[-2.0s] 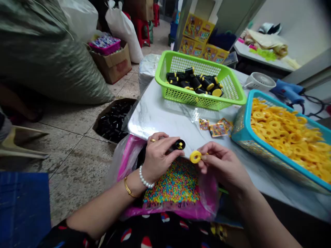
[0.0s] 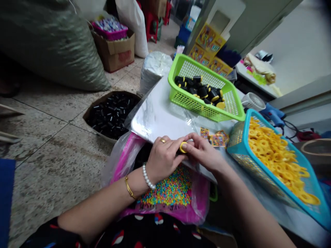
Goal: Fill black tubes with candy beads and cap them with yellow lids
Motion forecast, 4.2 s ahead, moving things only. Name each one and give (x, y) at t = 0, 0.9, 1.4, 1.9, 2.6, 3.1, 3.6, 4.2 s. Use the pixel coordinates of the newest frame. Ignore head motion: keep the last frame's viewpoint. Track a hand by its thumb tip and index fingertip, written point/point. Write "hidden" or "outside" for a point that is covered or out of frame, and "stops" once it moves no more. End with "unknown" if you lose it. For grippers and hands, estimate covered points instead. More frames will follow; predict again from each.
left hand: (186, 155)/(188, 140) (175, 167)/(180, 167) (178, 167)/(179, 171) (172, 166)/(170, 172) (168, 163)/(167, 169) (173, 163)/(170, 167) (178, 198)/(184, 177) (179, 205)/(187, 179)
right hand: (181, 144)/(184, 144) (242, 178)/(239, 180) (255, 147)/(250, 143) (186, 199)/(182, 192) (134, 195)/(128, 188) (148, 188)/(145, 184) (171, 194)/(166, 184) (167, 190)/(164, 185)

